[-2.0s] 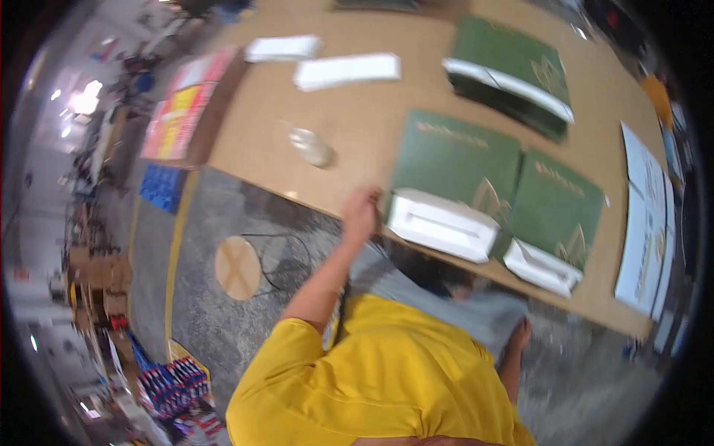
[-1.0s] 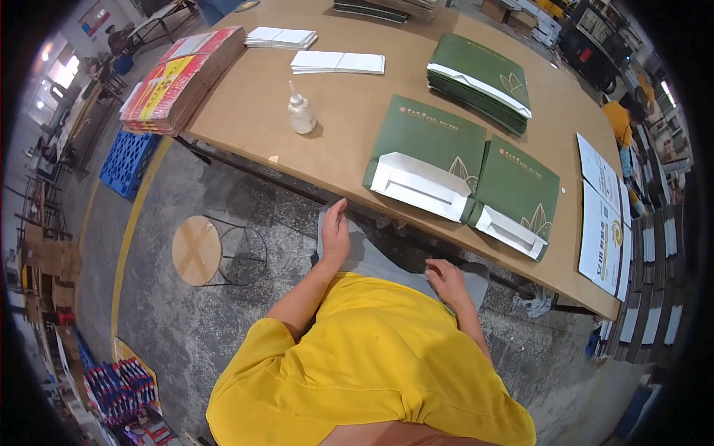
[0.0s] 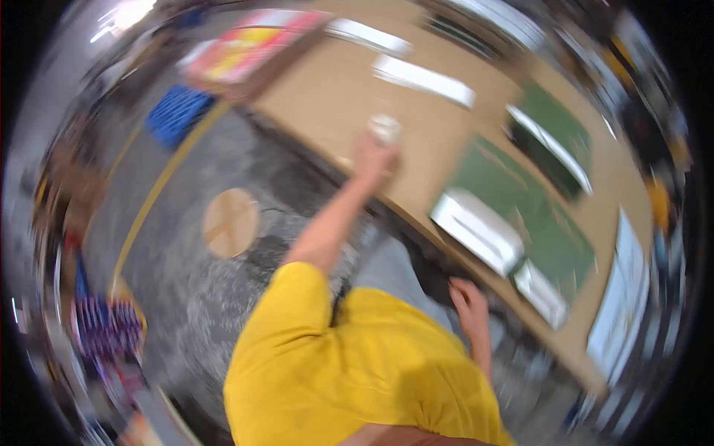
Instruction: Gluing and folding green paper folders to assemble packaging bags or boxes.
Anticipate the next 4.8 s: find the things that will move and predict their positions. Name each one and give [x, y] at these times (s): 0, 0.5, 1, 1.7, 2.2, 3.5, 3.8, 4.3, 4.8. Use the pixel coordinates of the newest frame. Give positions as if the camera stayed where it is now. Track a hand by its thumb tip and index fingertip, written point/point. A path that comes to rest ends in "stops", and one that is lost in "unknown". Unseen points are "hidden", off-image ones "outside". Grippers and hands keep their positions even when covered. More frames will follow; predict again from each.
white glue squeeze bottle: [384, 130] [469, 285] [511, 302] [540, 276] [538, 274] [493, 219] [488, 215] stops
left hand: [394, 148]/[381, 138] [455, 307]/[457, 269] [427, 197]/[426, 186] [441, 195]/[439, 192] [434, 193]/[436, 188] [447, 205]/[448, 199] [449, 206]/[449, 201] unknown
right hand: [453, 292]/[453, 283] [466, 307]/[471, 270] [516, 321]/[509, 291] [558, 292]/[544, 263] [552, 286]/[544, 264] [487, 232]/[514, 208] [483, 230]/[505, 204] stops

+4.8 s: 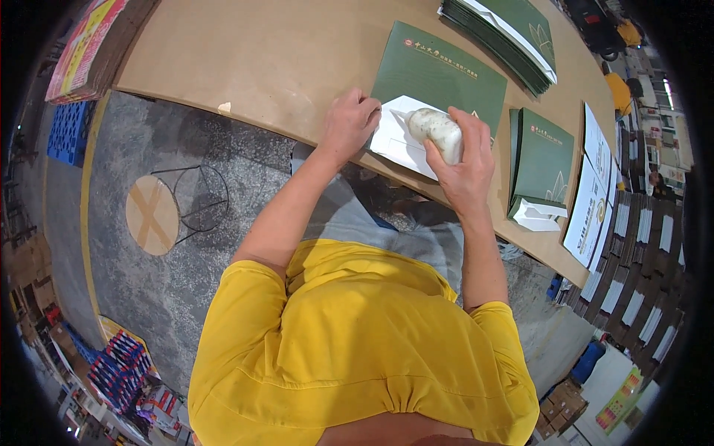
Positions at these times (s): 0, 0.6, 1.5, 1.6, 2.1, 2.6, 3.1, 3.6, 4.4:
white glue squeeze bottle: [434, 133] [431, 133] [458, 137] [483, 146] [510, 193] [508, 189] [521, 199] [461, 178] [436, 173]
right hand: [431, 143]/[452, 111] [427, 143]/[449, 110] [460, 143]/[486, 122] [493, 151]/[508, 137] [507, 200]/[534, 189] [501, 193]/[530, 181] [523, 205]/[548, 194] [470, 189]/[490, 159] [432, 187]/[458, 149]

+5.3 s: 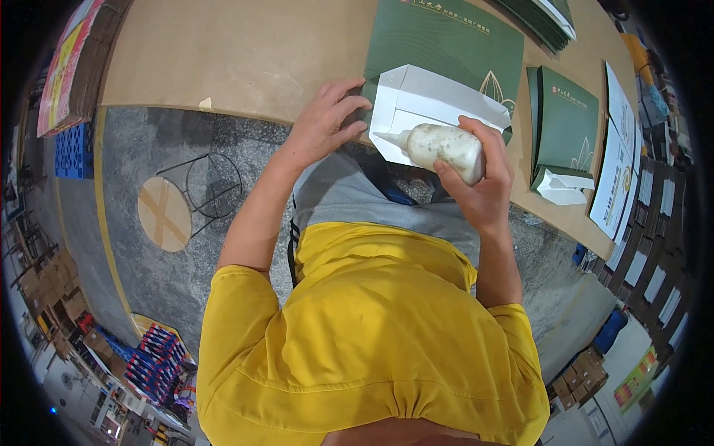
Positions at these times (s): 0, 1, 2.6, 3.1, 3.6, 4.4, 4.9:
white glue squeeze bottle: [442, 151] [453, 171] [519, 206] [525, 207] [530, 200] [531, 201] [526, 202]
left hand: [362, 125]/[366, 103] [357, 123]/[363, 102] [345, 120]/[350, 100] [344, 119]/[348, 99] unknown
right hand: [439, 165]/[462, 120] [451, 183]/[472, 142] [511, 213]/[538, 191] [517, 213]/[544, 192] [522, 205]/[550, 188] [525, 208]/[552, 190] [519, 206]/[546, 188]

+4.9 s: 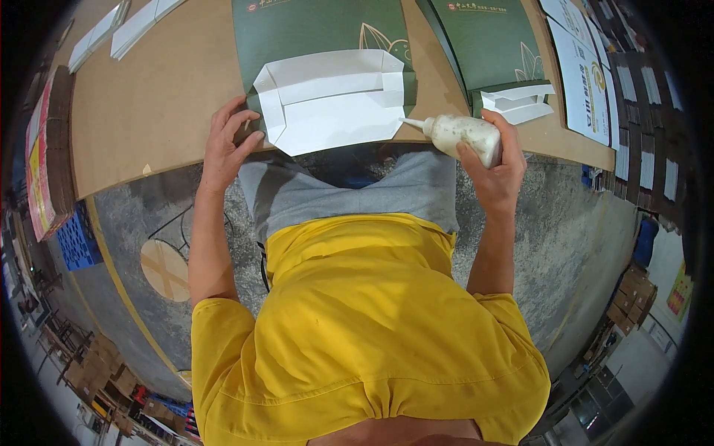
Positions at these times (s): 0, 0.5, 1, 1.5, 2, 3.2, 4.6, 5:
white glue squeeze bottle: [462, 137] [479, 137] [499, 116] [459, 110] [457, 93] [451, 95] stops
green paper bag with white flaps: [325, 57] [327, 56] [323, 54] [316, 51] [325, 55] [306, 65] [302, 55] [304, 54]
left hand: [258, 134]/[254, 115] [260, 132]/[255, 113] [254, 131]/[241, 88] [246, 125]/[241, 89] [251, 112]/[248, 72] [241, 151]/[243, 113] [298, 127]/[299, 105] [322, 133]/[308, 110]
right hand: [462, 145]/[485, 112] [488, 142]/[507, 114] [517, 129]/[484, 107] [438, 121]/[457, 100] [447, 109]/[474, 95] [388, 139]/[375, 98] [350, 108]/[374, 80] [361, 106]/[395, 66]

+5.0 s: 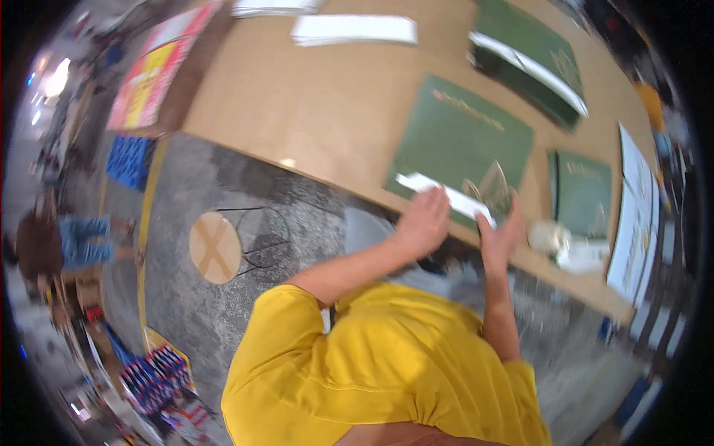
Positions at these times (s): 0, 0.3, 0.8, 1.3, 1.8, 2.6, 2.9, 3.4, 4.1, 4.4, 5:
green paper bag with white flaps: [461, 153] [406, 125] [296, 101] [218, 50] [244, 81] [229, 75] [220, 82] [214, 70] [222, 71] stops
green paper bag with white flaps: [581, 206] [581, 206] [581, 206] [581, 206] [581, 206] [581, 206] [581, 206] [581, 206] [581, 206] [581, 206] [568, 199]
left hand: [445, 221]/[445, 199] [411, 189]/[400, 174] [320, 148]/[307, 138] [248, 105]/[251, 102] [255, 112]/[262, 108] [168, 113]/[175, 123] [156, 103]/[169, 118] [156, 112]/[171, 119] [208, 128]/[199, 137] [229, 146]/[211, 144] [514, 239]/[524, 198]
right hand: [479, 215]/[516, 196] [445, 187]/[486, 158] [353, 143]/[389, 106] [281, 91]/[303, 51] [287, 104]/[290, 99] [263, 102]/[267, 97] [250, 114]/[253, 110] [210, 100]/[214, 98] [262, 95]/[262, 94] [356, 182]/[352, 185] [605, 239]/[610, 239]

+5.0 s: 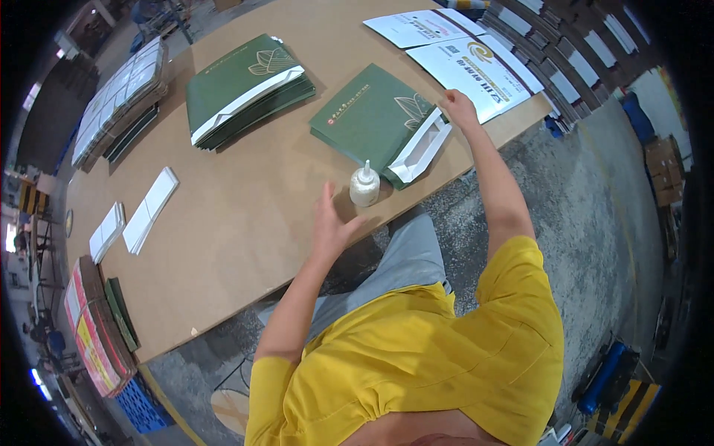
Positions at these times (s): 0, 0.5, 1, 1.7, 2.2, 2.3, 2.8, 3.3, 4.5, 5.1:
white glue squeeze bottle: [364, 186] [292, 239] [237, 269] [347, 205] [294, 228] [281, 238] [248, 264] [246, 264] [357, 196] [357, 192]
green paper bag with white flaps: [382, 124] [350, 151] [265, 206] [275, 205] [274, 204] [273, 203] [270, 204] [269, 204] [281, 205] [281, 205]
left hand: [359, 215]/[330, 186] [311, 246]/[282, 233] [278, 261]/[239, 243] [257, 258]/[255, 254] [260, 251]/[259, 251] [261, 252]/[260, 250] [265, 251]/[263, 249] [265, 250]/[262, 249] [257, 256]/[254, 254] [258, 255]/[255, 253]
right hand: [439, 102]/[444, 95] [395, 152]/[404, 136] [329, 205]/[329, 175] [389, 198]/[352, 183] [327, 223]/[320, 182] [315, 233]/[306, 192] [294, 250]/[269, 235] [294, 248]/[267, 238] [377, 200]/[378, 171] [377, 197]/[379, 168]

